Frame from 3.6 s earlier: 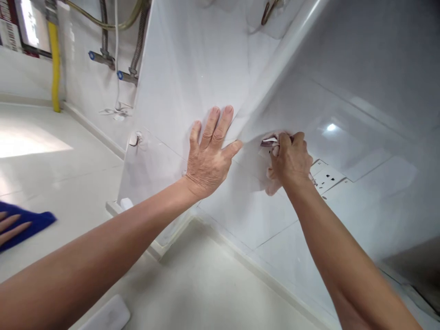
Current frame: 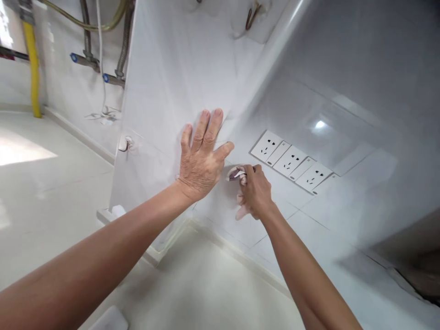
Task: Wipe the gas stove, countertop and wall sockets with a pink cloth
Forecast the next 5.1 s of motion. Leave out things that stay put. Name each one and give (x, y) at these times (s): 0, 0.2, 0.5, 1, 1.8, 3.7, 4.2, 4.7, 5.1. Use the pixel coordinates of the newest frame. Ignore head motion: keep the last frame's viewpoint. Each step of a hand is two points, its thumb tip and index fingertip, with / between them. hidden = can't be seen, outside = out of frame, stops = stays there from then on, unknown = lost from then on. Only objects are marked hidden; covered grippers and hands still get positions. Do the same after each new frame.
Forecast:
pink cloth with purple patch: (241, 188) (277, 175) (275, 168) (273, 158) (258, 196) hidden (307, 193) (301, 199) (305, 190)
right hand: (246, 179)/(241, 171) (281, 166)/(283, 150) unknown

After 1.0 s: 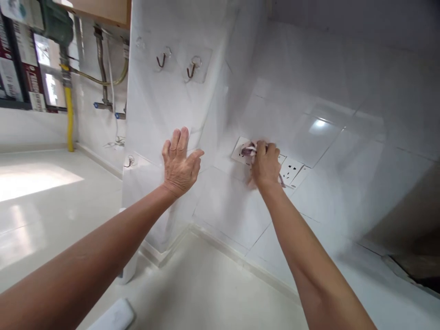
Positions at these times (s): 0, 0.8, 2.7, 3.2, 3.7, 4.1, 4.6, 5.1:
pink cloth with purple patch: (250, 159) (243, 195) hidden (286, 188) (282, 194) (284, 185) (287, 188) (282, 207)
right hand: (255, 163)/(256, 147) (249, 197)/(243, 184) unknown

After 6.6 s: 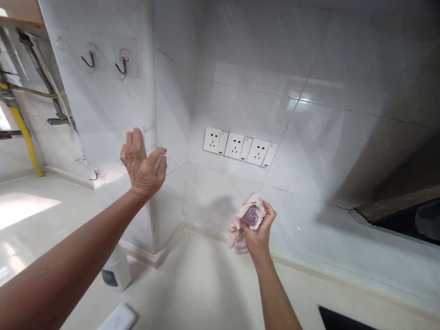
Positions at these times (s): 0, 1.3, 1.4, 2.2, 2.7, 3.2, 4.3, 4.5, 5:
pink cloth with purple patch: (247, 220) (234, 288) (234, 292) outside (193, 270) (196, 261) (228, 227) (237, 199) (242, 178)
left hand: (168, 157)/(161, 152) (227, 284)/(216, 269) (230, 300)/(223, 266) (224, 295)/(220, 291) (195, 234)/(194, 234) (197, 224)/(193, 224) (227, 203)/(229, 199) (240, 177)/(238, 173) (259, 148)/(251, 144)
right hand: (242, 219)/(261, 204) (251, 282)/(248, 280) (254, 285)/(252, 281) (232, 286)/(229, 282) outside outside (272, 287)/(269, 278) (290, 208)/(291, 198) (294, 160)/(303, 143)

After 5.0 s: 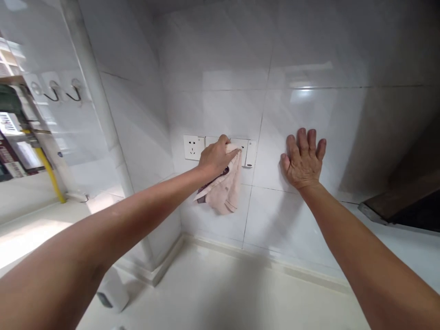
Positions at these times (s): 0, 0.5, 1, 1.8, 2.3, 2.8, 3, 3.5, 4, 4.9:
pink cloth with purple patch: (224, 184) (228, 177) (227, 177) (225, 198) (235, 189) (235, 190) (233, 181) (235, 178) (237, 183) (233, 187)
left hand: (237, 150)/(230, 147) (246, 142)/(241, 140) (243, 147)/(238, 144) (244, 159)/(237, 159) (250, 152)/(244, 151) (251, 152)/(243, 152) (252, 142)/(243, 141) (253, 140)/(245, 138) (252, 145)/(245, 145) (252, 153)/(243, 154)

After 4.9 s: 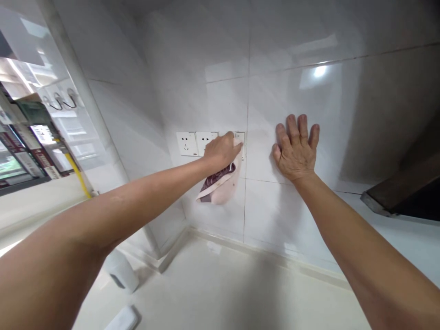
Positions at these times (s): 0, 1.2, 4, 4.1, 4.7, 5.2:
pink cloth with purple patch: (223, 181) (226, 175) (259, 177) (256, 170) (260, 180) (248, 186)
left hand: (240, 145)/(232, 147) (240, 144)/(235, 138) (203, 327)/(212, 318) stops
right hand: (276, 147)/(276, 124) (276, 147)/(276, 124) (252, 170)/(248, 162) (251, 165)/(247, 157) (253, 170)/(250, 164) (246, 173)/(243, 168)

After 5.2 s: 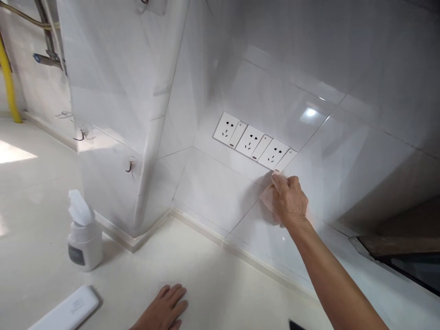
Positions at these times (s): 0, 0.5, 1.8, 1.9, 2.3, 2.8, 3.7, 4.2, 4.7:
pink cloth with purple patch: (274, 197) (269, 188) (267, 197) (273, 190) (263, 196) (251, 189) (252, 186) (250, 179) (245, 192)
right hand: (278, 185)/(274, 178) (273, 177)/(273, 167) (272, 182)/(273, 170) (279, 177)/(280, 165) (270, 175)/(270, 165) (259, 173)/(258, 163) (261, 171)/(260, 160) (256, 162)/(256, 153) (251, 177)/(249, 169)

